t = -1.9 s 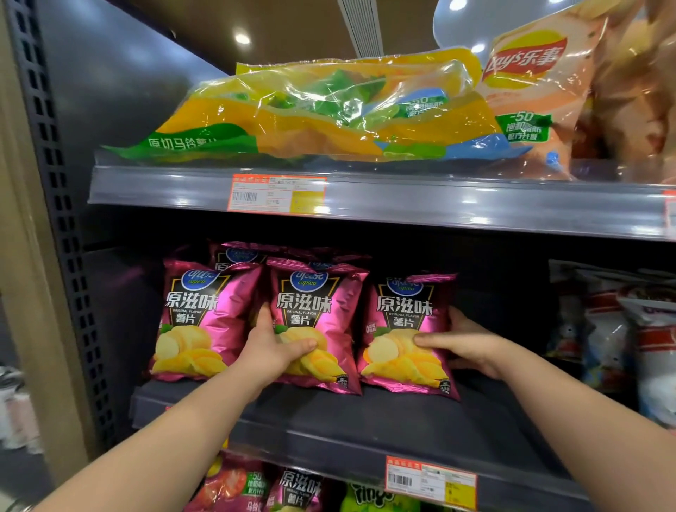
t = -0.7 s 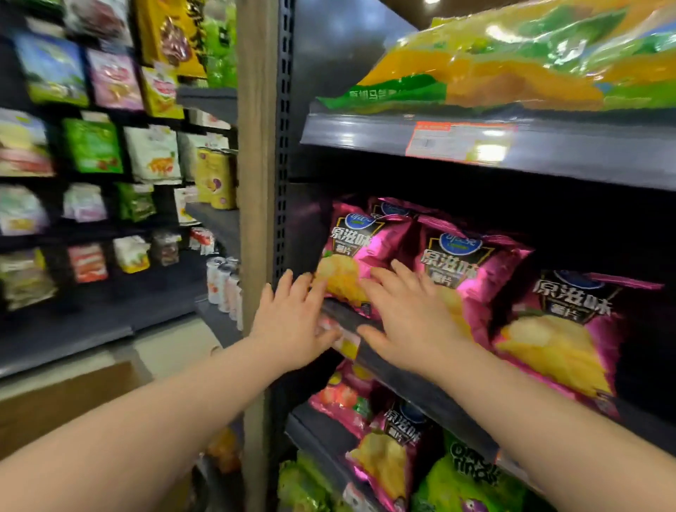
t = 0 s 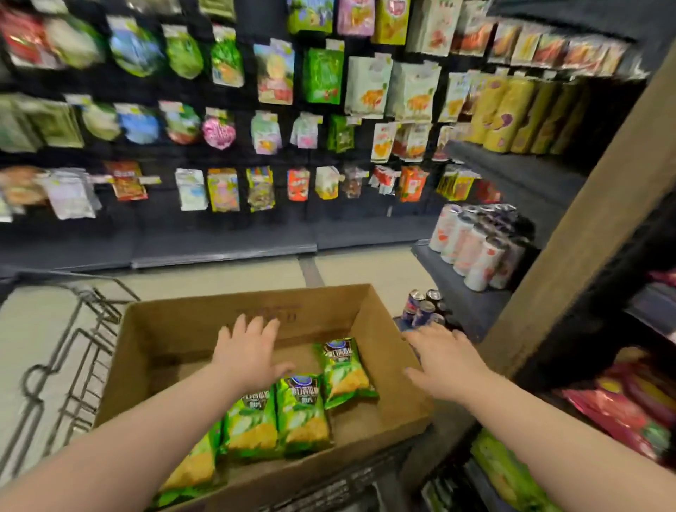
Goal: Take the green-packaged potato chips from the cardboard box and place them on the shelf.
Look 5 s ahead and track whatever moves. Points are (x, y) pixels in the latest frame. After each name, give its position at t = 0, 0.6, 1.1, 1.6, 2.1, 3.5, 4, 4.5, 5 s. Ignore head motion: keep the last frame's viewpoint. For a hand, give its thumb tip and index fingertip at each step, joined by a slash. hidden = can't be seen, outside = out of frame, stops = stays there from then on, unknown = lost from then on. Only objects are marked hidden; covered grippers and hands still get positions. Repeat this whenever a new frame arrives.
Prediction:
green cucumber chip bag: (249, 417) (249, 417) (249, 413) (250, 421) (251, 410) outside outside outside outside
green cucumber chip bag: (302, 412) (302, 412) (300, 408) (301, 421) (303, 413) hidden hidden hidden outside
left hand: (297, 359)/(276, 311) (245, 418)/(229, 382) (256, 413)/(226, 401) (266, 400)/(236, 416) (263, 399)/(226, 394) outside unknown
right hand: (399, 364)/(399, 326) (329, 401)/(334, 379) (309, 410)/(320, 397) (299, 417)/(323, 404) (300, 409)/(317, 402) unknown

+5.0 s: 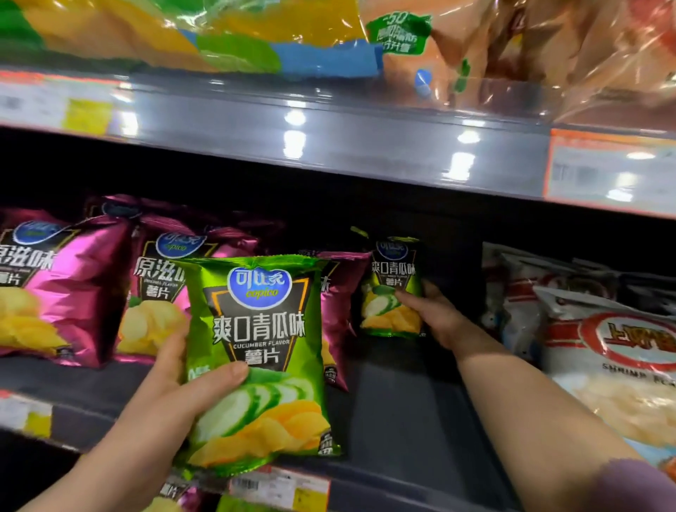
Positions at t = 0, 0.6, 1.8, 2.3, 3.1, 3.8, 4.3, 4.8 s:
green cucumber chip bag: (257, 361) (337, 335) (436, 330) (453, 291) (453, 307) (458, 306) (458, 306) hidden
green cucumber chip bag: (392, 286) (409, 290) (387, 287) stops
left hand: (236, 426)/(240, 311) (327, 372)/(304, 299) (437, 347)/(409, 303) (436, 441)/(417, 374) (438, 433)/(419, 374) (378, 410)/(366, 326) outside/(167, 477) unknown
right hand: (386, 293)/(397, 281) (418, 256)/(416, 260) (438, 302)/(430, 262) (459, 265)/(455, 228) (461, 285)/(457, 239) (405, 408)/(419, 342) outside/(280, 466) unknown

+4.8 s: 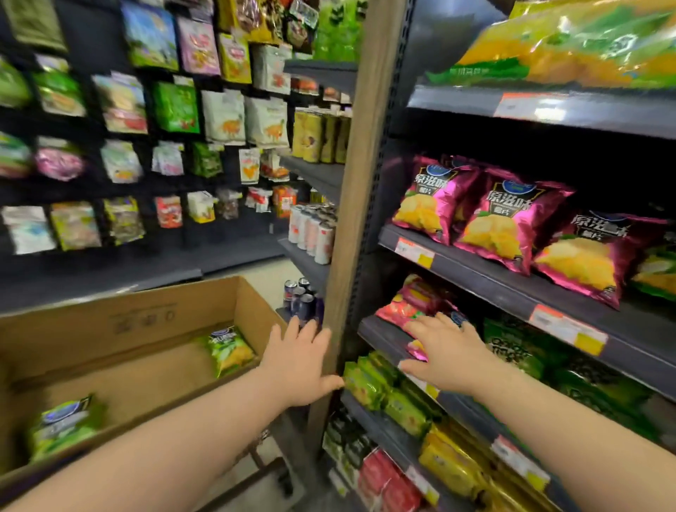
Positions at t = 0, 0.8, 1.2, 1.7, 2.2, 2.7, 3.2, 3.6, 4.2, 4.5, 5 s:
green cucumber chip bag: (66, 426) (66, 426) (58, 431) (67, 454) (116, 433) (116, 436) (106, 407) (108, 343) (278, 313) (364, 302) (561, 308)
green cucumber chip bag: (229, 350) (229, 350) (225, 351) (242, 369) (228, 383) (218, 385) (210, 368) (213, 326) (428, 293) (639, 287) outside
left hand: (344, 373)/(329, 320) (92, 389)/(83, 360) (86, 403)/(58, 390) (80, 422)/(35, 433) (122, 410)/(91, 423) (128, 415)/(105, 430) (111, 397)/(88, 398) (121, 334)/(106, 337) (273, 309)/(278, 299) (363, 307)/(365, 286) (586, 311)/(531, 280)
right hand: (394, 360)/(398, 318) (169, 358)/(185, 337) (191, 350)/(203, 335) (222, 348)/(236, 339) (210, 356)/(233, 349) (194, 361)/(218, 360) (182, 348)/(208, 343) (189, 315)/(214, 303) (407, 288)/(451, 283) (618, 285)/outside outside

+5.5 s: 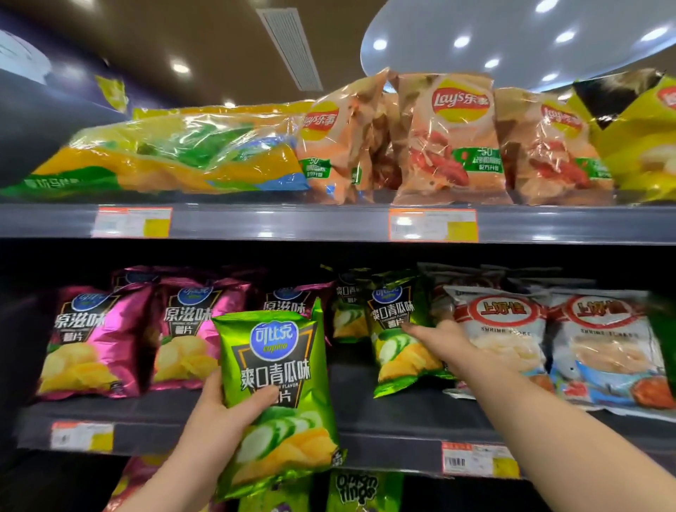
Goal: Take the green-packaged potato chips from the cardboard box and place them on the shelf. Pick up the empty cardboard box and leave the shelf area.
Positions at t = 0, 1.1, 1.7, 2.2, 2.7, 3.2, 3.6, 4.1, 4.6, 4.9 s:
green cucumber chip bag: (278, 396) (355, 332) (350, 340) (353, 331) (357, 331) (349, 330) stops
green cucumber chip bag: (401, 333) (410, 335) (409, 330) (412, 329) (417, 330) stops
left hand: (283, 395)/(260, 361) (358, 335)/(338, 308) (348, 360)/(330, 300) (350, 349)/(328, 292) (353, 351)/(339, 299) (357, 351)/(337, 306) (284, 401)/(260, 353) outside unknown
right hand: (400, 324)/(421, 320) (362, 308)/(380, 264) (373, 291)/(392, 265) (399, 345)/(439, 286) (409, 348)/(438, 292) (405, 341)/(413, 298) (313, 378)/(314, 342) outside/(75, 480) outside outside

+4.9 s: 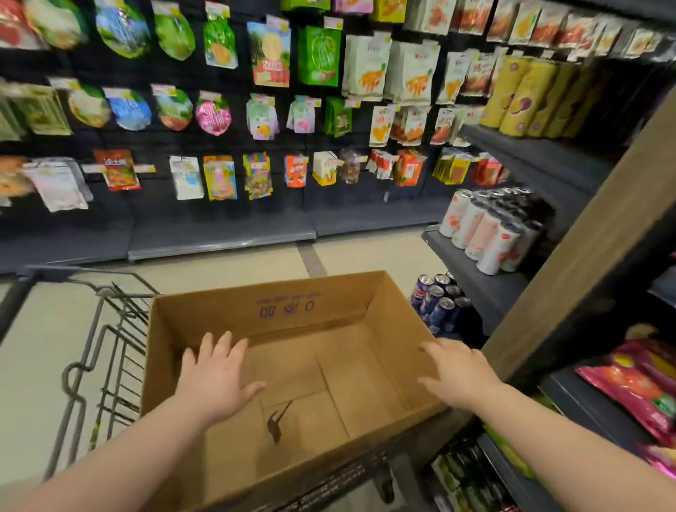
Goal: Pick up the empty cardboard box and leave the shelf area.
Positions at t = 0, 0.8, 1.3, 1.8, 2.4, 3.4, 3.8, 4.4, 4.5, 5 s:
open cardboard box: (296, 385) (299, 378) (300, 380) (310, 334) (377, 366) hidden hidden hidden hidden hidden
left hand: (269, 372)/(245, 329) (192, 360)/(141, 349) (195, 350)/(146, 342) (179, 289)/(134, 280) (223, 245)/(180, 230) outside unknown
right hand: (415, 372)/(417, 338) (402, 334)/(420, 306) (406, 331)/(419, 324) (443, 275)/(462, 272) (607, 340)/(655, 341) unknown

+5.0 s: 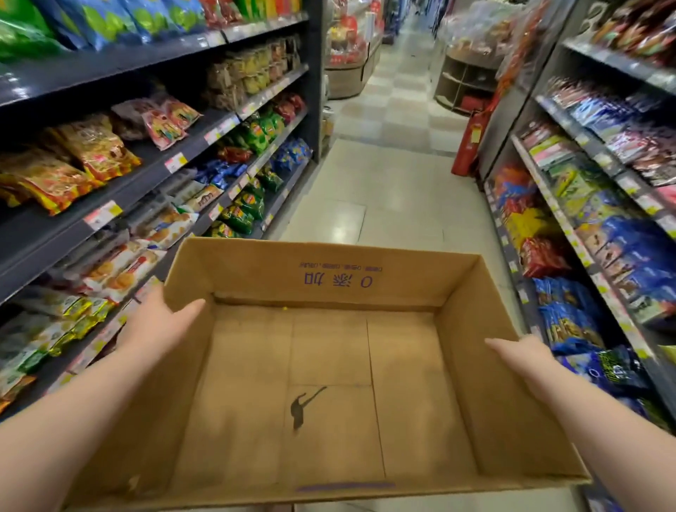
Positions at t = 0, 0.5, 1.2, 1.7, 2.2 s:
open cardboard box: (332, 380) (356, 260) (371, 248) (354, 283) (351, 301)
left hand: (204, 295)/(162, 281) (287, 207)/(260, 195) (322, 224)/(303, 214) (316, 263)/(304, 256) (312, 282)/(301, 278)
right hand: (485, 340)/(512, 345) (465, 256)/(495, 269) (434, 254)/(453, 267) (408, 295)/(419, 304) (404, 308)/(407, 316)

